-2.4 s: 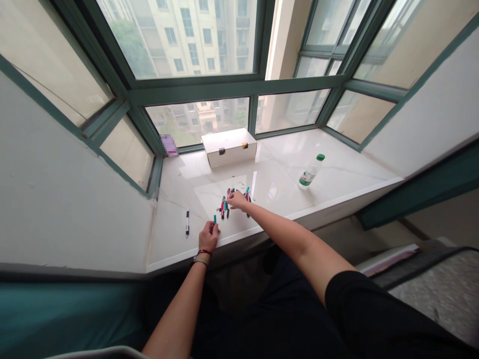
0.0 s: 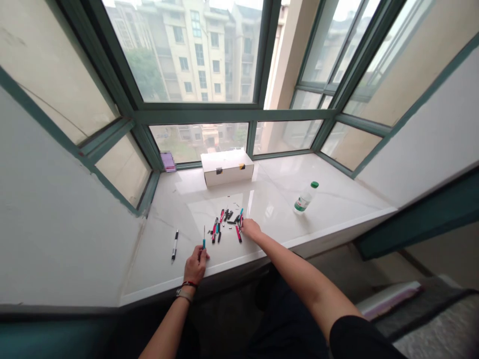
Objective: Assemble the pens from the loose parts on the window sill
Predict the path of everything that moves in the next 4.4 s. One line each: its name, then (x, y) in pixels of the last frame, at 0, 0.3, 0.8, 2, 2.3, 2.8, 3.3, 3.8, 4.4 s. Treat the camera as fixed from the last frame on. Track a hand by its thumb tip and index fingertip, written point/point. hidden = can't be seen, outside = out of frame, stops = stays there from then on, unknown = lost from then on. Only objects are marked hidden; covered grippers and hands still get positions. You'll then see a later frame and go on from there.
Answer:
short black pen part: hidden hidden (229, 224) (228, 224) (250, 227) (246, 227) hidden hidden hidden
right hand: (243, 229)/(242, 228) (245, 228)/(245, 227) (231, 225)/(231, 225) (233, 219)/(234, 218) (248, 225)/(250, 230) (246, 226)/(248, 227) (241, 224)/(239, 224) (232, 224)/(230, 222) (218, 219)/(220, 215)

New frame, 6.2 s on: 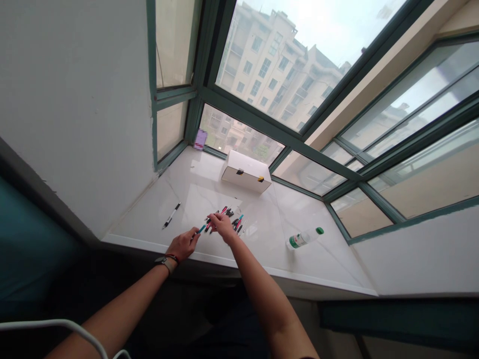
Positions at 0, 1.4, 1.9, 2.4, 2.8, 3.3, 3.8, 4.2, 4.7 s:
teal pen barrel: (201, 229) (203, 233) (205, 237) stops
black pen grip section: (209, 218) (210, 227) (213, 233) (215, 237) (212, 238) stops
left hand: (199, 235)/(200, 234) (201, 238)/(199, 240) (203, 242)/(201, 244) (203, 240)/(199, 240) (203, 244)/(197, 243) stops
right hand: (210, 214)/(207, 218) (212, 221)/(208, 222) (216, 230)/(213, 231) (222, 231)/(215, 230) (217, 234)/(212, 236) stops

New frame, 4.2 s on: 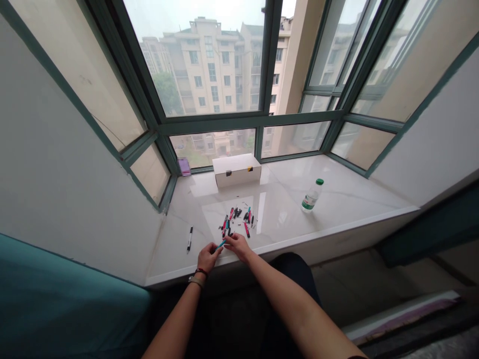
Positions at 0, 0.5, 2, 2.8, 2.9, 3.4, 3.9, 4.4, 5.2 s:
teal pen barrel: (221, 245) (221, 243) (222, 243) (214, 240) (214, 237) (219, 229) (220, 237) (220, 239) (228, 247)
black pen grip section: (226, 241) (226, 238) (225, 238) (216, 232) (215, 229) (220, 221) (218, 227) (220, 232) (230, 242)
left hand: (222, 247)/(219, 251) (221, 247)/(218, 252) (221, 246)/(223, 247) (212, 238)/(218, 244) (212, 237)/(218, 242) (221, 232)/(225, 241) (222, 240)/(228, 242) (224, 243)/(228, 243) (231, 249)/(234, 252)
right hand: (227, 237)/(228, 238) (228, 235)/(227, 236) (227, 234)/(228, 236) (216, 227)/(215, 229) (214, 223)/(213, 226) (220, 218)/(220, 222) (218, 224)/(213, 224) (218, 230)/(217, 228) (230, 238)/(231, 243)

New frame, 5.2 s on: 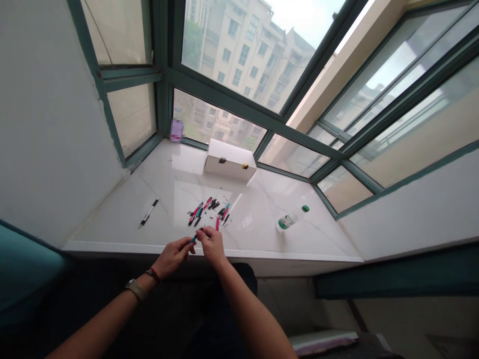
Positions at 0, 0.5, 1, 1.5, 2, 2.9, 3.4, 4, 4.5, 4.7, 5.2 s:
teal pen barrel: (193, 240) (196, 239) (192, 238) (195, 237) (181, 224) (165, 219) (169, 220) (172, 222) (176, 225) stops
black pen grip section: (197, 235) (200, 234) (196, 233) (200, 232) (186, 217) (166, 209) (172, 210) (158, 214) (163, 214) (166, 213) (169, 214)
left hand: (196, 245)/(197, 249) (198, 246)/(199, 249) (194, 243)/(193, 244) (195, 241)/(193, 251) (184, 229)/(183, 233) (166, 218)/(172, 218) (169, 219)/(174, 222) (169, 216)/(170, 218) (174, 218)/(175, 219) (176, 218)/(177, 218) (179, 219)/(179, 220)
right hand: (199, 231)/(198, 237) (202, 229)/(199, 234) (198, 225)/(199, 242) (198, 227)/(200, 243) (199, 226)/(202, 239) (211, 219)/(211, 218) (204, 216)/(204, 217) (186, 229)/(188, 228) (193, 229)/(192, 228) (203, 227)/(203, 221) (219, 223)/(216, 219)

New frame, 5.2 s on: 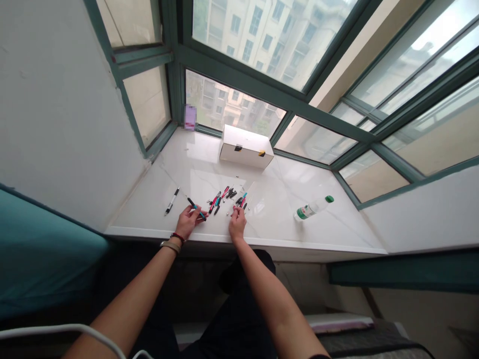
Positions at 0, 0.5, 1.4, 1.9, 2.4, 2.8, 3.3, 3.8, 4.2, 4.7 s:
small black pen end cap: hidden hidden (250, 206) (236, 212) (217, 219) stops
right hand: (238, 212)/(234, 208) (233, 213)/(229, 210) (250, 211)/(248, 209) (224, 219)/(224, 219) (221, 217)/(221, 216) (220, 217)/(221, 216) (219, 217)/(220, 216) (218, 219)/(220, 216) (218, 219)/(219, 216) (217, 217)/(216, 218)

